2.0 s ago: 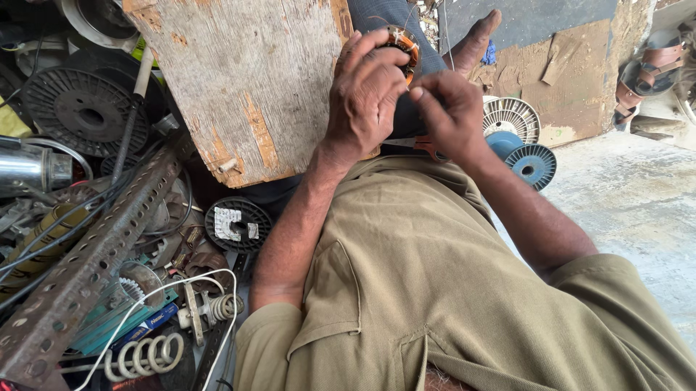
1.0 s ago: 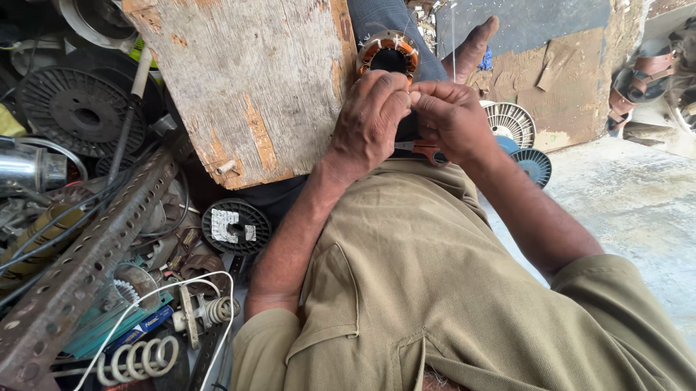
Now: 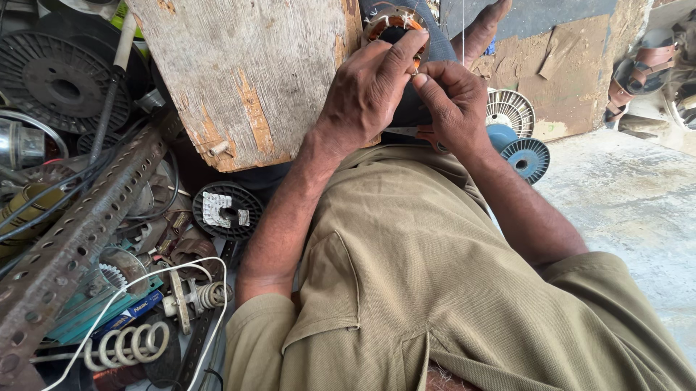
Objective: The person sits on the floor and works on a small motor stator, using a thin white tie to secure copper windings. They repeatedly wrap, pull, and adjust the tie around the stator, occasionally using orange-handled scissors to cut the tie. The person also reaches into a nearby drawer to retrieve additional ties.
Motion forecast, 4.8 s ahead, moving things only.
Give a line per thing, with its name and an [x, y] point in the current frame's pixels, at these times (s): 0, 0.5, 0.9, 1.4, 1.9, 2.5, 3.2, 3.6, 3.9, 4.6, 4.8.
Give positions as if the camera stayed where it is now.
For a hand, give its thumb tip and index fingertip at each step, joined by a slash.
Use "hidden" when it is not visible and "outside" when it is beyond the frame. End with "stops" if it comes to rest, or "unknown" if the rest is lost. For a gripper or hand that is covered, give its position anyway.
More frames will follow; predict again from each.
orange-handled scissors: [425, 135] [425, 135] [425, 135] [425, 135] [425, 135] [426, 131] [445, 130] [422, 128] [419, 121] [411, 115] [414, 111]
thin white tie string: [463, 38] [459, 41] [467, 38] [461, 39] [449, 35] [435, 31] [450, 26] [458, 25] [466, 22] [477, 16] [477, 18]
left hand: [409, 71]/[420, 37] [411, 73]/[415, 50] [414, 85]/[415, 54] [405, 74]/[406, 63] [401, 85]/[397, 49] [421, 73]/[408, 66] [402, 70]/[400, 68] [396, 73]/[396, 68] [395, 73]/[393, 68] [394, 78]/[395, 77] [395, 81]/[395, 80]
right hand: [419, 83]/[416, 81] [417, 87]/[419, 82] [425, 84]/[421, 83] [418, 97]/[418, 98] [434, 76]/[442, 63] [440, 159]/[425, 130] [443, 157]/[435, 119] [440, 149]/[400, 125] [431, 137]/[393, 113] [422, 130]/[388, 106] [427, 127]/[389, 106]

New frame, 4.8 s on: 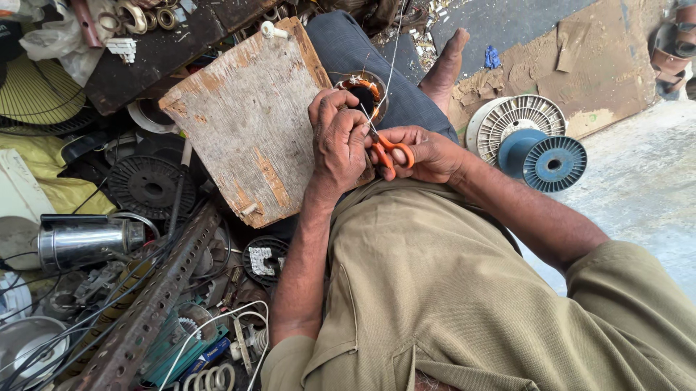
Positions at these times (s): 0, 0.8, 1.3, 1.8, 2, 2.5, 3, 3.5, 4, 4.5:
orange-handled scissors: [384, 144] [376, 160] [393, 181] [390, 189] stops
thin white tie string: [391, 67] [385, 78] [349, 84] stops
left hand: [363, 124]/[361, 124] [361, 124]/[358, 126] [374, 143]/[370, 134] [374, 127]/[366, 128] [372, 126]/[362, 126] [330, 132]/[337, 113] [360, 131]/[354, 119] [360, 115]/[356, 111] [385, 147]/[376, 131] [388, 180]/[383, 174]
right hand: [399, 155]/[367, 144] [388, 177]/[365, 160] [412, 184]/[417, 185] [380, 123]/[373, 114] [378, 122]/[374, 118] [370, 133]/[364, 123] [383, 107]/[373, 101] [380, 119]/[368, 110] [390, 130]/[389, 129] [405, 113]/[406, 119]

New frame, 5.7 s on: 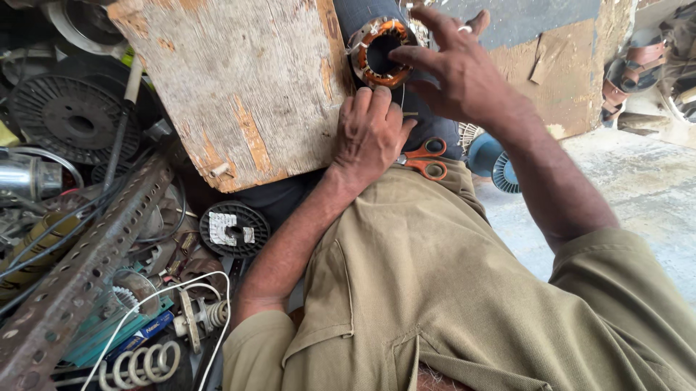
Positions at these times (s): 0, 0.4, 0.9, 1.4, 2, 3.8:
small motor stator with copper windings: [383, 53] [446, 12] [391, 82] [376, 70] stops
thin white tie string: [402, 96] [405, 58] [365, 28] [325, 43] [328, 34] outside
small yellow sleeve piece: [410, 113] [365, 81] [288, 27] [343, 61] [345, 64] hidden
left hand: [410, 127]/[394, 119] [403, 113]/[389, 116] [285, 48]/[284, 54] [337, 75]/[339, 77] [339, 76]/[340, 79] [231, 34]/[222, 20]
right hand: [414, 86]/[400, 54] [449, 55]/[467, 16] [419, 107]/[409, 86] [391, 129]/[378, 110] [403, 111]/[410, 85] outside

